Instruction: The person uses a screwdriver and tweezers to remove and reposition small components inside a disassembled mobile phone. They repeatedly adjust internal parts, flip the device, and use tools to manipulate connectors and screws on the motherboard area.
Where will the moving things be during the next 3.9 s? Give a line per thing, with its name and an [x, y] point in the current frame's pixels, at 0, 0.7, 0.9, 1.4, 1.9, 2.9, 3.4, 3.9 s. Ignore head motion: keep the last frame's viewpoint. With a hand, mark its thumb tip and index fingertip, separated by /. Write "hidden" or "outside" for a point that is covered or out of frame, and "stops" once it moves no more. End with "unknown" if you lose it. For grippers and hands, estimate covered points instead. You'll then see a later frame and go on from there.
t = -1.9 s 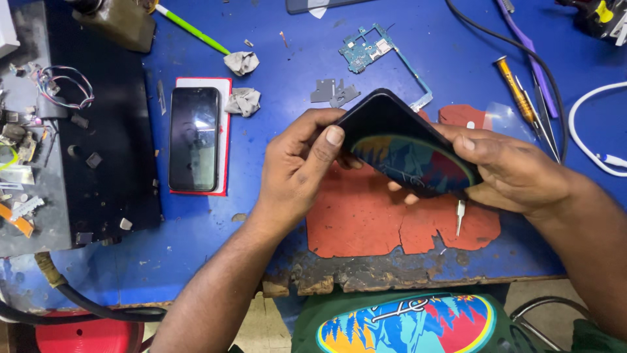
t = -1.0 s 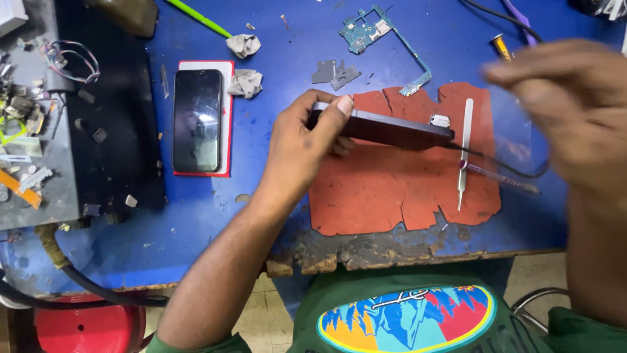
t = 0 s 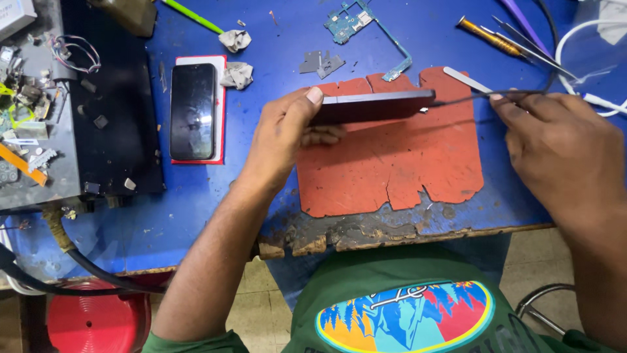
dark phone with back cover removed: [364, 106] [359, 150] [358, 148] [358, 144] [379, 146] [376, 150] [363, 155] [366, 133]
black charging cable: [480, 97] [438, 139] [438, 139] [438, 139] [438, 139] [438, 139] [438, 139] hidden
silver tweezers: [478, 86] [446, 48] stops
small silver and black speaker module: [424, 110] [424, 110] [414, 98] [423, 100] stops
left hand: [313, 95]/[334, 107] [333, 185]/[348, 121] [337, 182]/[345, 123] [382, 182]/[396, 145] [383, 153]/[390, 136] [373, 178]/[372, 147] [349, 190]/[361, 125] [351, 154]/[356, 111]
right hand: [513, 121]/[498, 102] [466, 104]/[460, 94] [424, 104]/[417, 84] [419, 102]/[421, 87] [424, 105]/[426, 87] [419, 155]/[406, 132] [423, 160]/[412, 140] [410, 139]/[395, 120]

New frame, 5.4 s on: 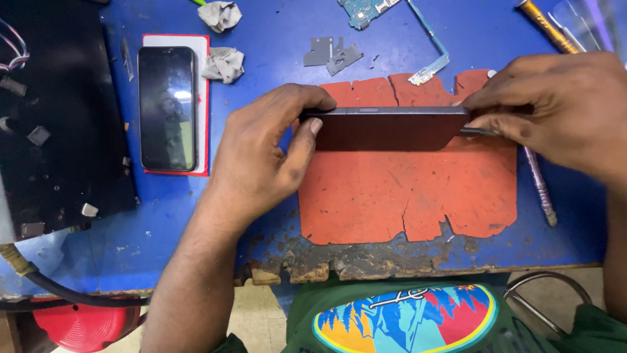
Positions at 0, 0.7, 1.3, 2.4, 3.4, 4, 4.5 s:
dark phone with back cover removed: [384, 127] [380, 174] [388, 168] [368, 171] stops
black charging cable: [480, 131] [457, 156] stops
small silver and black speaker module: hidden [458, 121] [464, 128] [426, 187] [421, 190] [419, 189] [424, 188]
left hand: [312, 122]/[322, 105] [360, 210]/[383, 166] [384, 209]/[403, 156] [399, 212]/[411, 193] stops
right hand: [476, 119]/[470, 99] [463, 133]/[460, 93] [467, 136]/[456, 108] [461, 216]/[442, 199] [460, 222]/[427, 197] [461, 225]/[428, 198] [467, 188]/[436, 165]

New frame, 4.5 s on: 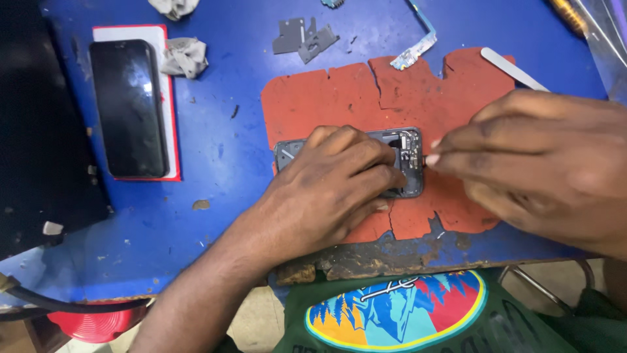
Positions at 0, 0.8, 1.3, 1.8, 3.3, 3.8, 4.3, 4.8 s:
left hand: [384, 214]/[395, 187] [385, 210]/[391, 186] [385, 208]/[391, 187] [384, 207]/[403, 179] [366, 217]/[410, 188] [368, 220]/[389, 188] [348, 213]/[353, 146] [309, 210]/[318, 135]
right hand: [460, 182]/[425, 158] [451, 224]/[424, 190] [456, 224]/[431, 193] [453, 220]/[419, 190] [466, 144]/[463, 125] [453, 217]/[424, 192] [423, 216]/[413, 184] [411, 190]/[383, 136]

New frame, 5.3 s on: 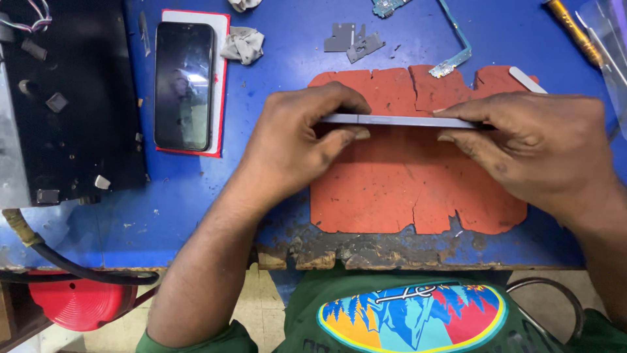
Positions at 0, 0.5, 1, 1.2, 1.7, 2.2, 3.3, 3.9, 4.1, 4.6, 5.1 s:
dark phone with back cover removed: [397, 122] [413, 129] [401, 156] [407, 155] [399, 154] [378, 163] [389, 159] stops
gold precision screwdriver: [575, 33] [575, 33] [575, 33] [574, 8] outside [399, 27] [535, 69] [486, 118] [479, 125] [474, 126] [471, 137]
dark grey cover plate: [364, 47] [364, 47] [364, 47] [364, 47] [364, 47] [364, 42] [472, 91] [444, 144] [441, 150] stops
left hand: [359, 134]/[358, 110] [354, 143]/[371, 125] [381, 197]/[397, 149] [380, 200]/[401, 148] [396, 202]/[412, 143] [376, 208]/[399, 143] [423, 198]/[439, 152] [422, 205]/[437, 179] [419, 203]/[436, 177] stops
right hand: [448, 135]/[450, 111] [465, 145]/[469, 124] [510, 120]/[501, 101] [576, 31]/[569, 7] [612, 4]/outside [396, 37]/[388, 19] [480, 107]/[456, 77] [448, 153]/[440, 135] [443, 157]/[435, 136] [443, 160]/[440, 132] [451, 154]/[437, 132]

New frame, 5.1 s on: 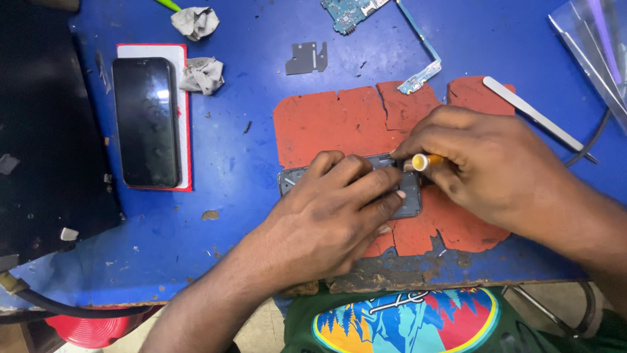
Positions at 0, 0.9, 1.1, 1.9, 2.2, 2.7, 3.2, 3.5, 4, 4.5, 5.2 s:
dark phone with back cover removed: [351, 188] [349, 186] [348, 190] [347, 194] [346, 194] [346, 194] [343, 198] stops
gold precision screwdriver: [433, 161] [434, 203] [448, 186] [451, 186] [446, 195] [438, 201] [414, 210] [414, 208] [425, 207] [400, 213] [436, 198]
left hand: [379, 231]/[399, 199] [373, 233]/[396, 194] [373, 228]/[400, 193] [361, 210]/[395, 178] [353, 209]/[391, 178] [354, 210]/[389, 179] [354, 211]/[390, 179] [354, 217]/[389, 182] [357, 217]/[388, 176] [355, 217]/[383, 174] [358, 217]/[388, 187]
right hand: [419, 170]/[403, 149] [442, 199]/[412, 163] [437, 189]/[418, 161] [456, 195]/[466, 168] [457, 200]/[461, 195] [446, 207]/[448, 198] [431, 236]/[427, 210] [424, 238]/[429, 214] [431, 238]/[423, 210] [408, 243]/[402, 217] [433, 220]/[452, 214]

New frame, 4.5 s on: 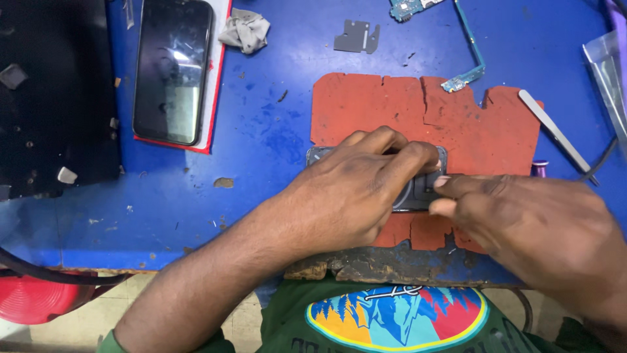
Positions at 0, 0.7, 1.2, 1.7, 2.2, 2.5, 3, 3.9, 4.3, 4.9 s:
gold precision screwdriver: [446, 196] [455, 191] [450, 194] [449, 195] [466, 196] [467, 193] [459, 195] [456, 197] [456, 202] [459, 205]
left hand: [385, 199]/[428, 157] [390, 199]/[427, 172] [401, 202]/[419, 181] [394, 197]/[425, 176] [390, 195]/[423, 167] [399, 198]/[415, 171] [401, 198]/[421, 180] [388, 190]/[423, 176] stops
right hand: [446, 227]/[453, 199] [451, 211]/[468, 207] [453, 211]/[465, 200] [451, 206]/[462, 196] [469, 201]/[474, 193] [473, 197]/[477, 193] [470, 206]/[485, 202] [460, 209]/[478, 198] [471, 221]/[474, 207] [461, 211]/[477, 211]

